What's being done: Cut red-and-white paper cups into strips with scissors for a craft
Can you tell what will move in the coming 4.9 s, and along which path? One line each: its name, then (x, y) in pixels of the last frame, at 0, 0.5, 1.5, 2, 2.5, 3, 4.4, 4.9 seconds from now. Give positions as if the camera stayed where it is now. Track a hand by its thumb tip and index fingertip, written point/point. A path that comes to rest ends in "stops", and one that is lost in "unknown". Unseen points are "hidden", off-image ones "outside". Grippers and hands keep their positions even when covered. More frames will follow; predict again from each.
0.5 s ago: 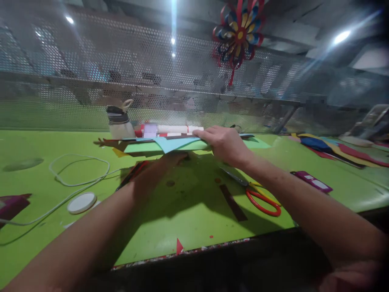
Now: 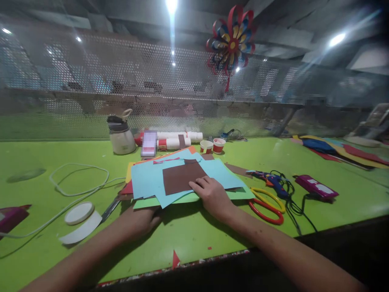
stack of colored paper sheets: (182, 178) (179, 170) (177, 168) (176, 171) (177, 172) (187, 184) stops
brown paper sheet: (184, 177) (186, 167) (185, 166) (183, 168) (185, 171) (186, 181) stops
left hand: (168, 210)/(172, 205) (178, 198)/(183, 178) (172, 182)/(178, 179) (172, 187)/(175, 189) (170, 189)/(175, 191) (177, 225)/(174, 211) (185, 193)/(182, 186) (185, 190)/(182, 190)
right hand: (201, 189)/(191, 183) (202, 176)/(191, 177) unknown

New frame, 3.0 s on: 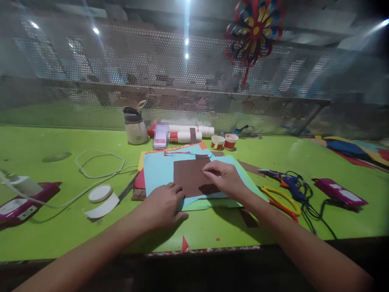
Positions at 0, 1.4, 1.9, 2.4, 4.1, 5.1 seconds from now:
red-and-white cup piece with gold emblem: (103, 208) (103, 208) (103, 208) (103, 208) (181, 182) (188, 187)
left hand: (186, 213)/(184, 200) (195, 184)/(192, 177) (196, 181)/(192, 181) (193, 184)/(193, 174) (184, 182)/(188, 182) (196, 183)/(192, 190)
right hand: (205, 170)/(203, 173) (194, 178)/(194, 186) (197, 172)/(194, 183) (196, 178)/(199, 182) (199, 176)/(201, 181) (194, 183)/(199, 183)

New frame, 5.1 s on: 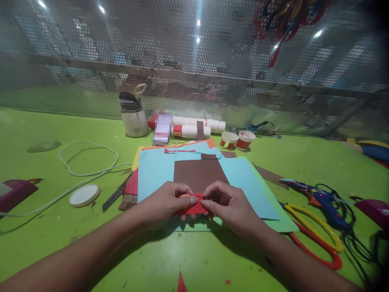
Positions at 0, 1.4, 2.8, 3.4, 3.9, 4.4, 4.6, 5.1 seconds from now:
red-and-white cup piece with gold emblem: (191, 204) (190, 206) (190, 197) (193, 182) (190, 176) (187, 171) (189, 177) (186, 181)
scissors with red and yellow handles: (301, 225) (301, 225) (301, 225) (301, 225) (301, 225) (301, 225) (309, 228) (306, 226)
left hand: (202, 199)/(195, 208) (196, 205)/(189, 214) (182, 167)/(193, 182) (203, 192)/(203, 196) (208, 187)/(201, 186) (199, 183)/(195, 177) (196, 189)/(194, 182) (191, 190)/(188, 185)
right hand: (200, 201)/(205, 200) (198, 203)/(202, 208) (205, 197)/(204, 203) (206, 190)/(205, 194) (202, 185)/(201, 190) (235, 186)/(231, 191) (304, 225)/(291, 212) (310, 231)/(290, 202)

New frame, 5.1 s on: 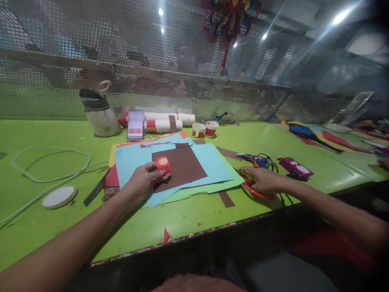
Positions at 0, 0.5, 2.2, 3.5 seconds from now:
red-and-white cup piece with gold emblem: (163, 165) (160, 163) (156, 162) (148, 155)
scissors with red and yellow handles: (249, 180) (246, 168) (242, 181) (242, 181)
left hand: (168, 171)/(165, 168) (167, 170)/(164, 166) (163, 170)/(159, 165) (154, 161)/(152, 158)
right hand: (252, 183)/(242, 168) (243, 170)/(246, 164) (222, 200)/(224, 194) (197, 161)/(191, 161)

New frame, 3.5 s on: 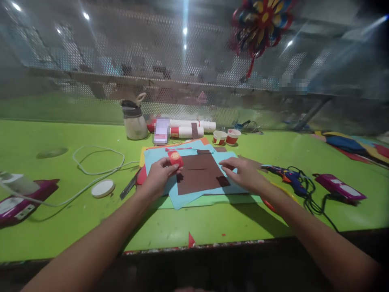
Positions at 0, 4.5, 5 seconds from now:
red-and-white cup piece with gold emblem: (176, 159) (190, 170) (185, 163)
scissors with red and yellow handles: (277, 195) (266, 187) (279, 174)
left hand: (181, 165)/(179, 162) (193, 178)/(190, 174) (188, 173)/(186, 170)
right hand: (223, 168)/(216, 168) (278, 197)/(266, 182) (279, 182)/(272, 174)

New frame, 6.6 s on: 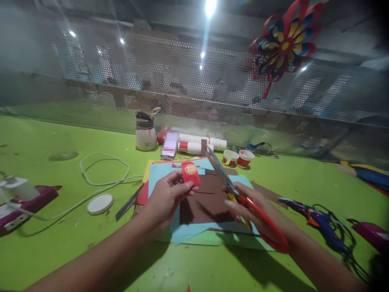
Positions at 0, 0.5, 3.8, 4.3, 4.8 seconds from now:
red-and-white cup piece with gold emblem: (190, 173) (186, 165) (195, 174) stops
scissors with red and yellow handles: (236, 193) hidden hidden (228, 218) hidden
left hand: (196, 183)/(194, 175) (193, 175)/(190, 168) (198, 184)/(204, 167) (202, 182)/(205, 168) (198, 184)/(203, 167)

